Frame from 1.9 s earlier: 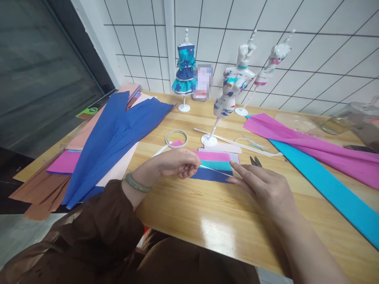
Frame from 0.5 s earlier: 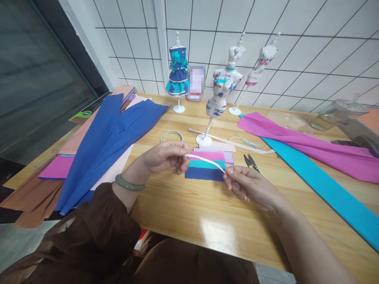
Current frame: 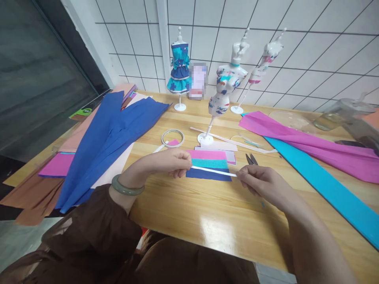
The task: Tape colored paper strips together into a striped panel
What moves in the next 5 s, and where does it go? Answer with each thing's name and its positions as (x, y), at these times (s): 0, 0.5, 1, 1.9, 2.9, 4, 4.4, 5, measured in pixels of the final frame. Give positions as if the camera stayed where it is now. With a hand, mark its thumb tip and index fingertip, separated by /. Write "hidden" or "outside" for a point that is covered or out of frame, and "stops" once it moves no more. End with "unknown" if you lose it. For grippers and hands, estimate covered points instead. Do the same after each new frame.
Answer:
white double-sided tape strip: (214, 171) (210, 177) stops
left hand: (190, 169)/(185, 173) (190, 175)/(180, 181) (189, 175)/(181, 179) (188, 176)/(182, 177) stops
right hand: (236, 173)/(248, 187) (231, 177)/(240, 189) (231, 177)/(237, 188) (232, 178)/(236, 187) (232, 178)/(234, 186) (231, 177)/(235, 187) (233, 178)/(234, 184) (233, 177)/(237, 184)

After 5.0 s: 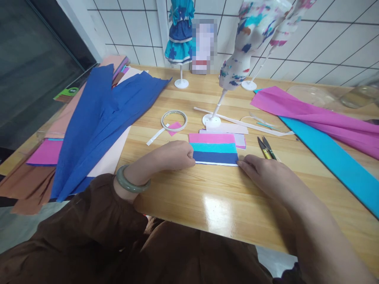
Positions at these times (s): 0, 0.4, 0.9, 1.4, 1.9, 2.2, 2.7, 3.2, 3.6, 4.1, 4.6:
white double-sided tape strip: (216, 164) (217, 164) (214, 163) (205, 163) stops
left hand: (190, 163)/(184, 163) (190, 163)/(184, 163) (189, 162)/(185, 165) (188, 164)/(185, 167) (190, 153)/(174, 161) (203, 158)/(185, 157) (203, 154)/(184, 155) (205, 158)/(187, 157) (204, 157)/(188, 157) (203, 162)/(189, 157) (204, 162)/(189, 157)
right hand: (241, 163)/(244, 170) (248, 155)/(256, 173) (236, 150)/(228, 158) (222, 155)/(215, 158) (220, 154)/(214, 157) (218, 154)/(212, 159) (218, 153)/(212, 159) (217, 153)/(212, 159) (226, 151)/(219, 156) (243, 145)/(235, 154) (237, 147)/(230, 155)

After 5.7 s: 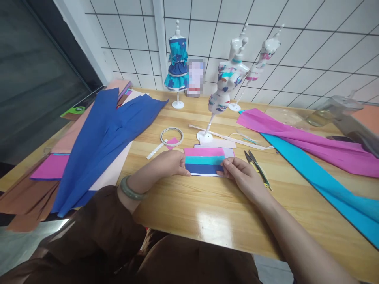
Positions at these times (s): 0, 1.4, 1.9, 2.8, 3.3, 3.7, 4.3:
left hand: (191, 175)/(181, 170) (195, 163)/(185, 173) (196, 171)/(185, 178) (189, 155)/(184, 157) (197, 152)/(192, 156) (196, 170)/(197, 148) (206, 171)/(202, 145)
right hand: (224, 162)/(226, 171) (207, 177)/(204, 175) (206, 177)/(203, 176) (204, 180)/(201, 178) (204, 179)/(202, 178) (205, 178)/(203, 178) (205, 183)/(202, 181)

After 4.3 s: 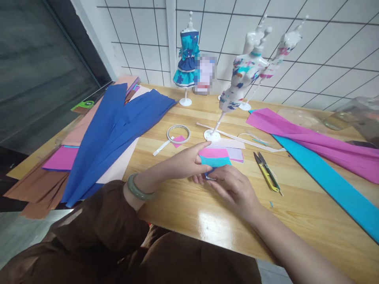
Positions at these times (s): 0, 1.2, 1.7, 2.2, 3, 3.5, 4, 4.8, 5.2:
left hand: (213, 171)/(210, 144) (215, 170)/(216, 148) (215, 168)/(216, 148) (213, 173)/(218, 149) (212, 178)/(222, 153) (212, 179)/(222, 154) (211, 178)/(223, 155) stops

